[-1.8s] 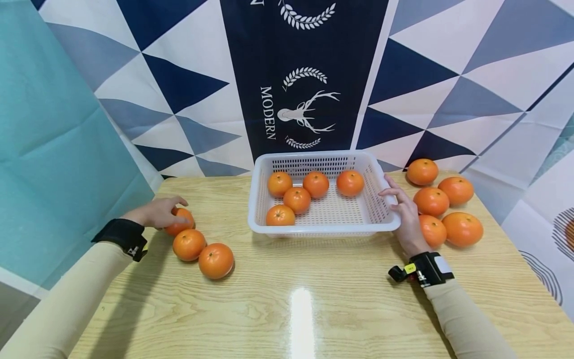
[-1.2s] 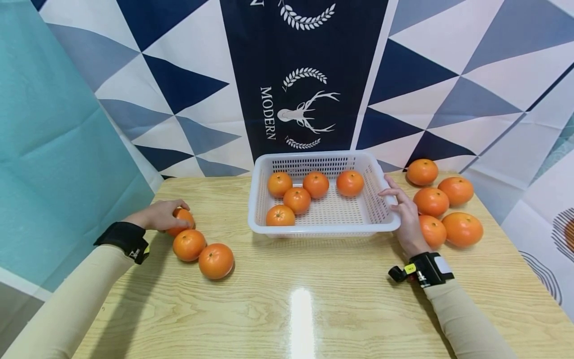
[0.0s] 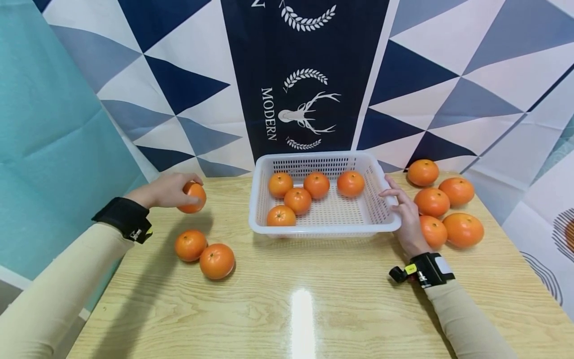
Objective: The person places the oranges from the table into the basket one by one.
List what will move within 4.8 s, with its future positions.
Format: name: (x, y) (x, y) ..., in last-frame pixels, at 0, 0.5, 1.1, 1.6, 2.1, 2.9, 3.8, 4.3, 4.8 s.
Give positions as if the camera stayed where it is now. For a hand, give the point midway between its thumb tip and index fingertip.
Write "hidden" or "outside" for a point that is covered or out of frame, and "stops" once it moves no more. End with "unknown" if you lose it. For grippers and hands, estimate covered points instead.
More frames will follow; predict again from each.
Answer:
orange: (190, 197) (208, 187) (240, 179) (270, 178) (296, 179) (330, 185) (338, 192) (334, 199) (334, 199)
left hand: (210, 194) (228, 183) (261, 175) (291, 177) (316, 181) (351, 187) (358, 195) (355, 201) (354, 200)

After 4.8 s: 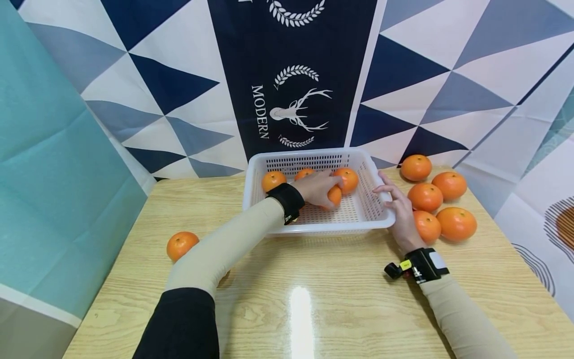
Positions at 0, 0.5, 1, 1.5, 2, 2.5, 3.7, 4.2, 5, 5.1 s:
left hand: (348, 197) (348, 195) (350, 185) (339, 178) (306, 169) (277, 165) (231, 166) (230, 185) (228, 223) (231, 229)

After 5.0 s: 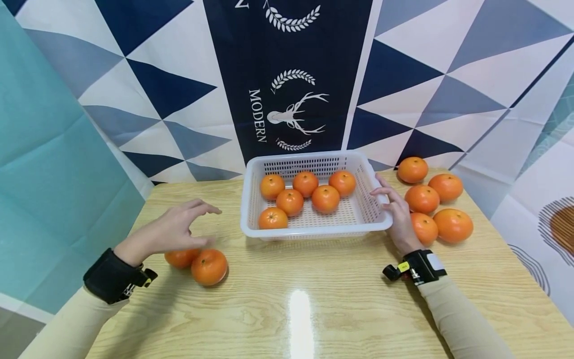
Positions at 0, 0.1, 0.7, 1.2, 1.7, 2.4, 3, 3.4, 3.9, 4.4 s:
orange: (209, 267) (209, 267) (209, 267) (210, 268) (210, 268) (208, 261) (211, 235) (227, 220) (259, 206) (290, 200)
left hand: (226, 227) (229, 233) (231, 255) (231, 266) (230, 268) (227, 261) (231, 234) (246, 218) (279, 204) (310, 197)

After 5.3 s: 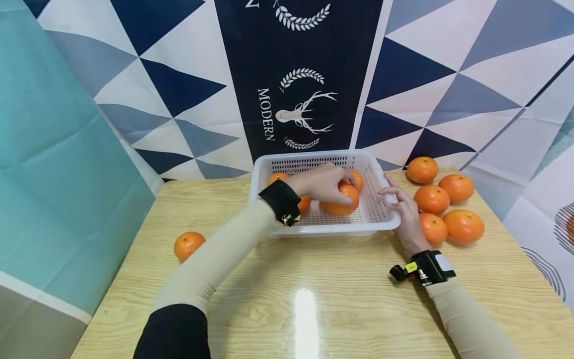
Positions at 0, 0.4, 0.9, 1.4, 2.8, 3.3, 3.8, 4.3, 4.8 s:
orange: (342, 197) (352, 206) (355, 208) (357, 211) stops
left hand: (362, 195) (372, 201) (375, 207) (377, 209) (375, 211) (376, 205) (367, 191) (347, 183) (325, 183)

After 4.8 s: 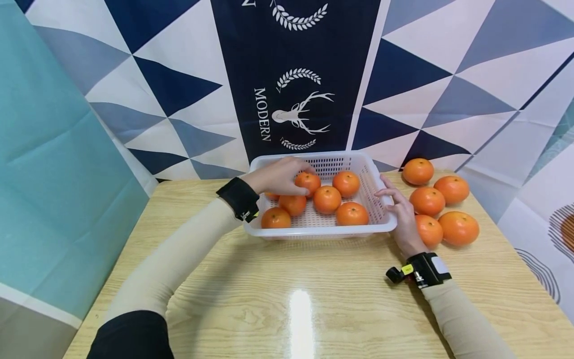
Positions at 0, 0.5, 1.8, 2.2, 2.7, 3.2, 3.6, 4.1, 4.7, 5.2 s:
orange: (185, 249) (185, 249) (185, 249) (185, 249) (185, 249) (185, 249) (187, 248) (187, 248) (184, 235) (182, 215)
left hand: (321, 184) (303, 188) (228, 205) (210, 213) (207, 231) (204, 245) (202, 252) (201, 252) (200, 235) (200, 214)

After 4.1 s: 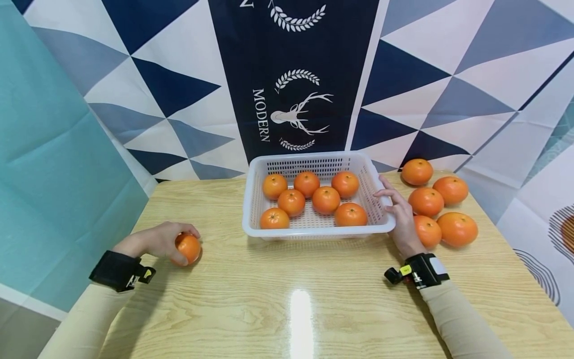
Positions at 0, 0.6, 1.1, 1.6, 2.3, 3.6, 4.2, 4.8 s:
orange: (185, 248) (182, 235) (180, 215) (193, 202) (230, 192) (299, 188) (316, 194) (312, 208)
left hand: (200, 253) (199, 236) (198, 215) (211, 201) (248, 190) (318, 188) (335, 193) (331, 207)

